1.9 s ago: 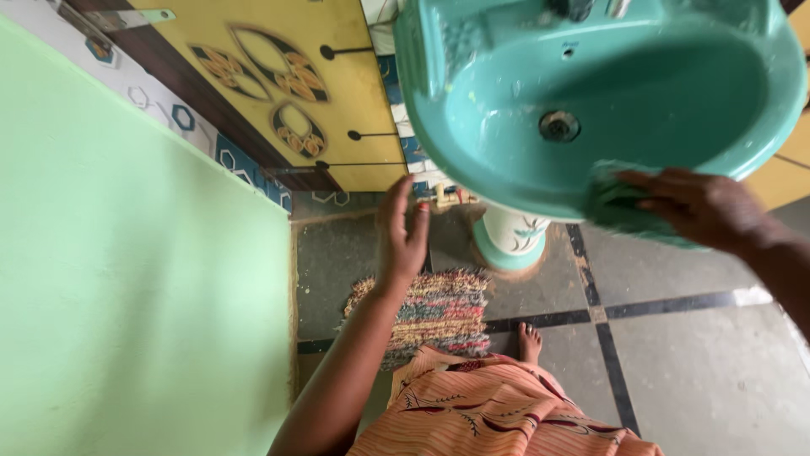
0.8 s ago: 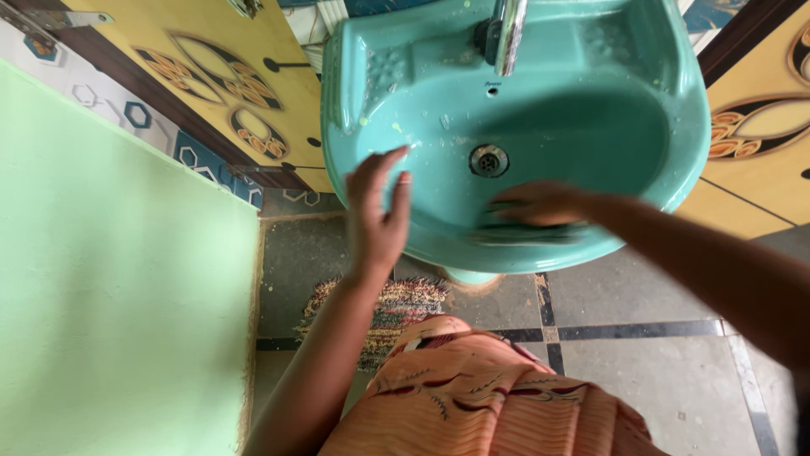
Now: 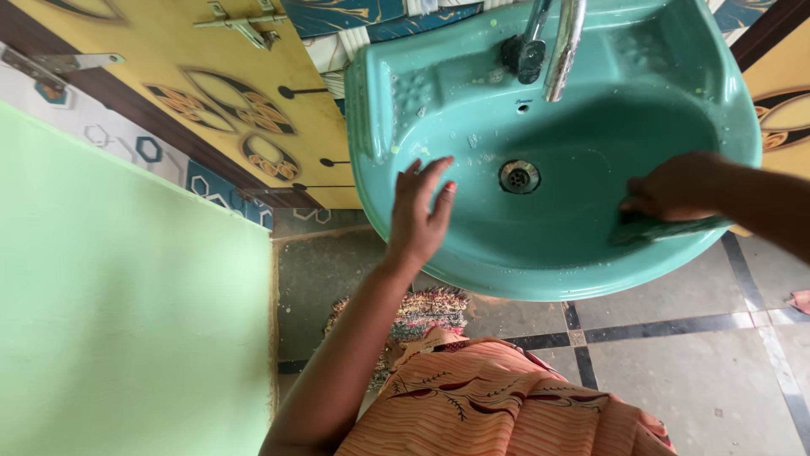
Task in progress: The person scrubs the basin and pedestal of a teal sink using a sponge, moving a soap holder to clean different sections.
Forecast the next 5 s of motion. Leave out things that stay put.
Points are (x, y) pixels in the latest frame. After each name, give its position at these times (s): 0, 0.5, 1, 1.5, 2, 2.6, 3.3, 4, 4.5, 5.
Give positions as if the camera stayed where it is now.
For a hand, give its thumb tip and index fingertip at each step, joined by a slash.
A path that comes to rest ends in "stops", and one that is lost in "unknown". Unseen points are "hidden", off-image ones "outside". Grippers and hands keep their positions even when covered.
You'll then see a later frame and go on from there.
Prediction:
green scrub pad with handle: (664, 228) (415, 178) (404, 142) (424, 131) (423, 123) (413, 113) (411, 105) (432, 101) (444, 98) (417, 97)
left hand: (453, 184)/(449, 158) (374, 183)/(340, 150) (370, 181)/(341, 148) (372, 179)/(341, 146) (383, 177)/(363, 143) (416, 144)/(403, 113) (402, 118)/(399, 115) (430, 102)/(425, 102) (438, 104)/(437, 101) (420, 109)/(415, 114)
right hand: (614, 217)/(620, 212) (434, 155)/(432, 168) (408, 127)/(426, 113) (421, 101)/(431, 88) (425, 98)/(442, 83) (427, 102)/(428, 106) (410, 92)/(406, 97) (440, 83)/(441, 93) (451, 82)/(455, 91) (425, 86)/(426, 94)

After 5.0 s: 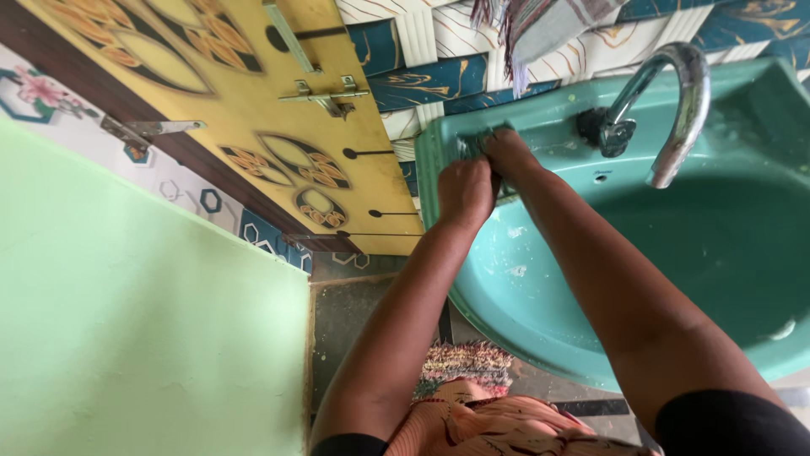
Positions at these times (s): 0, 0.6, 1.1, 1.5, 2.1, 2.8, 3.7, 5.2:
green scrub pad with handle: (485, 158) (493, 237) (513, 192) (499, 131) (523, 111) (510, 111) (504, 143) (519, 147)
left hand: (495, 174)/(489, 179) (524, 278)/(511, 278) (526, 259)/(507, 226) (510, 236)/(492, 198) (515, 235)/(497, 188) (519, 238)/(502, 192) (518, 230)/(498, 186) (543, 205)/(550, 153)
right hand: (488, 145)/(488, 152) (495, 234)/(495, 234) (501, 179)/(507, 177) (479, 157)/(477, 142) (522, 141)/(501, 134) (500, 144)/(484, 137) (484, 158)/(485, 149) (551, 128)/(539, 127)

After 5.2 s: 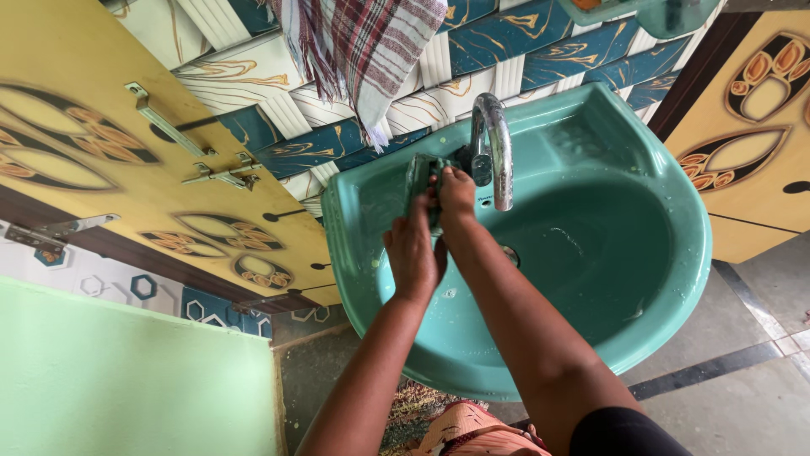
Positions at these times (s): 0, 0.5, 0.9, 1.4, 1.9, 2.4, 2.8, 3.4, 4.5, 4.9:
green scrub pad with handle: (424, 187) (426, 187) (444, 205) (493, 229) (506, 179) (509, 173) (531, 156) (528, 181) (508, 101) (502, 196)
left hand: (439, 239)/(427, 196) (437, 230)/(424, 202) (473, 254)/(449, 217) (502, 268)/(483, 234) (513, 257)/(491, 222) (521, 258)/(496, 223) (514, 261)/(488, 229) (450, 239)/(434, 214) (433, 256)/(422, 230) (423, 259)/(411, 234)
right hand: (445, 166)/(436, 167) (437, 168)/(434, 169) (450, 185)/(451, 183) (487, 223)/(481, 210) (498, 207)/(486, 198) (498, 202)/(483, 193) (526, 175)/(515, 168) (540, 191)/(533, 161) (463, 142)/(456, 121) (481, 223)/(456, 197)

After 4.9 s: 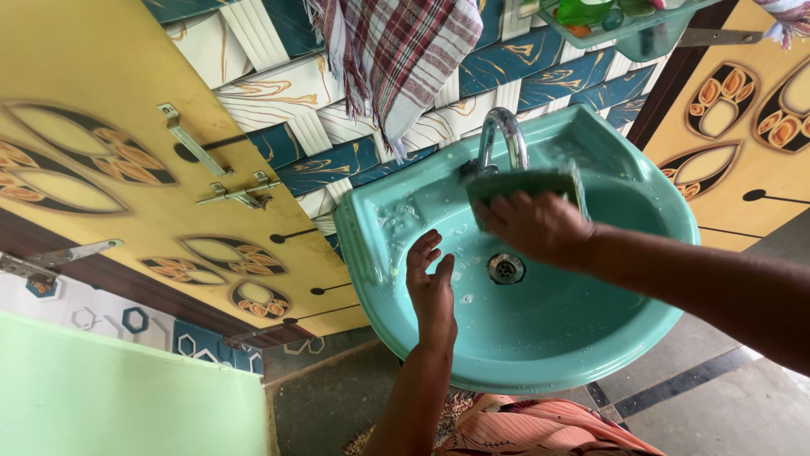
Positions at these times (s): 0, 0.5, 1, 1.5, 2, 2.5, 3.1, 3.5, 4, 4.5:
green scrub pad with handle: (525, 193) (521, 174) (531, 168) (510, 188) (525, 136) (498, 145) (497, 124) (490, 138) (502, 161) (517, 158)
left hand: (453, 259)/(438, 236) (471, 246)/(458, 222) (495, 218)/(479, 187) (462, 235)/(438, 210) (534, 210)/(519, 174) (538, 207)/(527, 165) (537, 211)/(523, 168) (538, 213)/(524, 167) (520, 203)/(495, 178) (514, 210)/(493, 186)
right hand: (506, 219)/(481, 197) (539, 153)/(545, 140) (541, 197)/(533, 164) (507, 232)/(473, 214) (545, 136)/(537, 110) (516, 122)/(503, 122) (520, 119)/(508, 135) (508, 132)/(506, 140) (521, 156)/(517, 165) (526, 150)/(508, 140)

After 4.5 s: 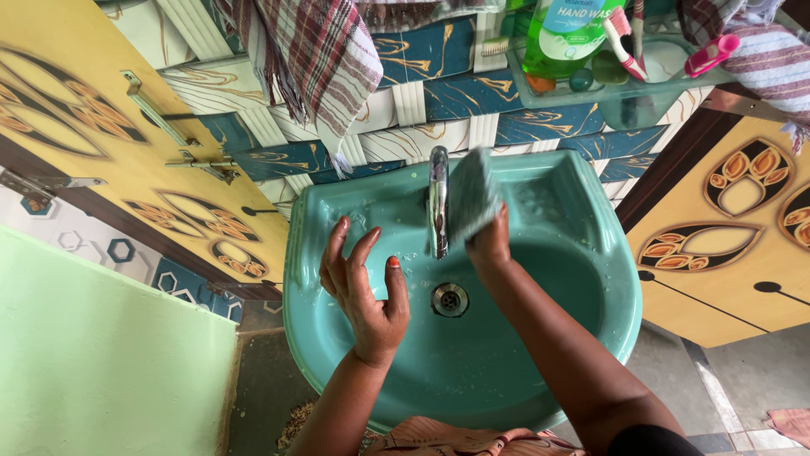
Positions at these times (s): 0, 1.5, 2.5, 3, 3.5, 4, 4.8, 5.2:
green scrub pad with handle: (471, 196) (387, 229) (424, 204) (429, 173) (420, 202) (427, 161) (422, 200) (390, 178)
left hand: (394, 258)/(376, 230) (400, 283)/(378, 251) (403, 190)/(410, 191) (406, 172)/(414, 168) (400, 186)/(412, 189) (411, 129)/(417, 132) (408, 169)/(421, 180) (363, 184)/(378, 170)
right hand: (480, 192)/(469, 176) (407, 269)/(410, 242) (549, 289)/(546, 272) (556, 291)/(547, 279) (560, 298)/(553, 286) (558, 287)/(549, 277) (481, 233)/(472, 226) (518, 246)/(509, 238)

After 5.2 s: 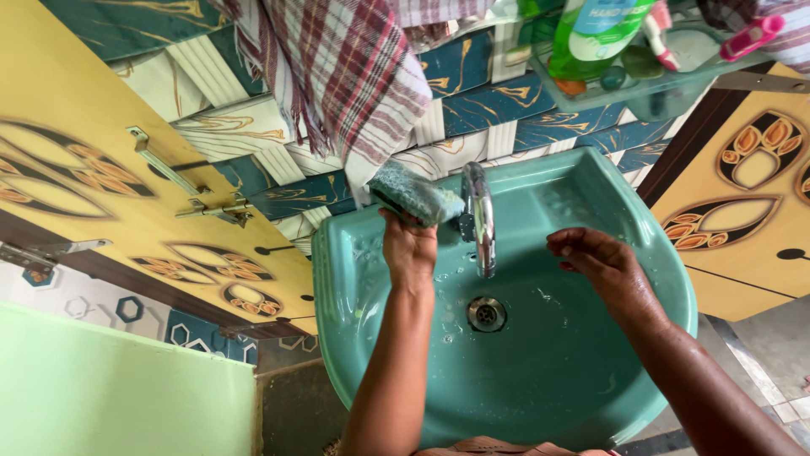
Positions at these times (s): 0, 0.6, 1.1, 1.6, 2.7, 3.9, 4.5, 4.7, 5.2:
green scrub pad with handle: (413, 196) (410, 202) (404, 213) (418, 211) (428, 196) (442, 199) (441, 186) (451, 245) (458, 261)
left hand: (386, 207)/(400, 190) (401, 225)/(398, 217) (388, 230)/(392, 225) (401, 230)/(404, 222) (419, 217)/(424, 211) (422, 218)/(425, 202) (411, 200)/(422, 190) (411, 232)/(435, 216) (417, 245)/(435, 235)
right hand: (567, 248)/(555, 241) (573, 257)/(559, 253) (479, 242)/(476, 219) (488, 232)/(484, 218) (552, 245)/(542, 236) (607, 274)/(596, 264) (593, 275)/(580, 268) (589, 278)/(576, 270) (592, 285)/(578, 278)

